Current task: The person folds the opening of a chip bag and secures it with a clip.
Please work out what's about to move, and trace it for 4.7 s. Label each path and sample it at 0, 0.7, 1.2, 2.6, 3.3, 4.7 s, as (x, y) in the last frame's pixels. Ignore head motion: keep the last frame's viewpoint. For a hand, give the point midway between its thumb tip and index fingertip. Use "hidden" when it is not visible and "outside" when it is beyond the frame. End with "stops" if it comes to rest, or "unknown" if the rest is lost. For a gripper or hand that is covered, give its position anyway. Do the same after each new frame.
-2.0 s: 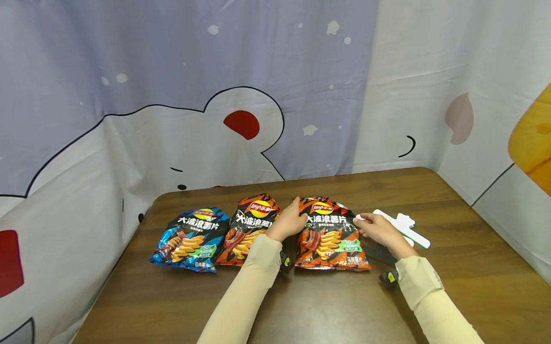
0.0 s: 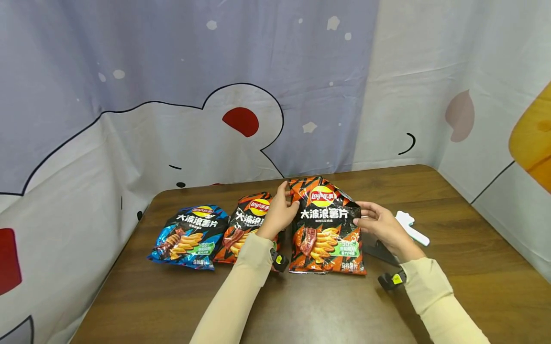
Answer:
orange and black chip bag: (325, 228) (321, 234) (321, 237) (314, 250) (310, 262) (312, 264)
left hand: (293, 189) (285, 189) (283, 193) (288, 195) (296, 202) (296, 202)
right hand: (352, 212) (348, 211) (345, 212) (336, 219) stops

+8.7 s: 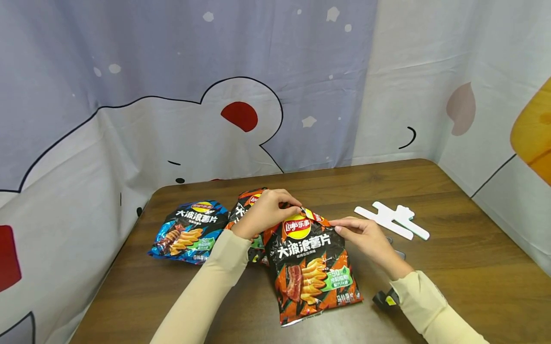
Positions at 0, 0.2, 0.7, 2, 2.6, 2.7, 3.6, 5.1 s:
right hand: (330, 224) (330, 225) (331, 225) (329, 227) (329, 230) (330, 230) (350, 220) (376, 235)

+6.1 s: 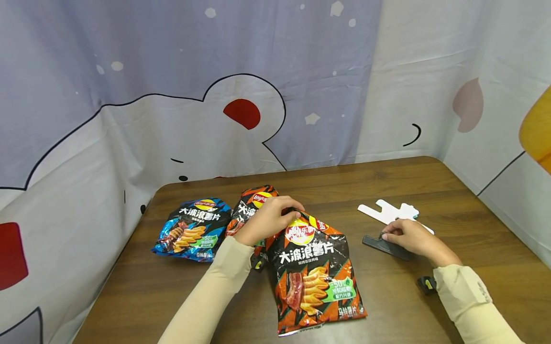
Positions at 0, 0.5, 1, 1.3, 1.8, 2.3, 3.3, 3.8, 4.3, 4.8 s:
black bag clip: (386, 247) (386, 247) (385, 247) (385, 247) (384, 247) (383, 248) (371, 234) (362, 229) (355, 224) (350, 221)
right hand: (380, 236) (379, 237) (379, 237) (377, 235) (377, 234) (377, 235) (368, 220) (360, 214) (354, 209) (348, 206)

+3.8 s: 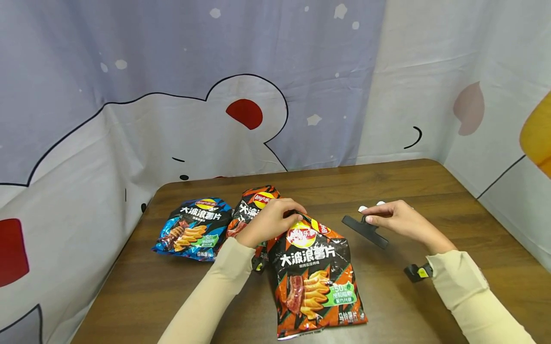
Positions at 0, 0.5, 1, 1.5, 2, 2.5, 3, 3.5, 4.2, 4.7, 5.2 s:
black bag clip: (365, 230) (359, 226) (353, 223) (346, 222) (343, 222) (341, 222) (339, 223) (337, 225) stops
right hand: (361, 216) (355, 210) (350, 207) (343, 206) (341, 206) (337, 207) (336, 209) (334, 211) stops

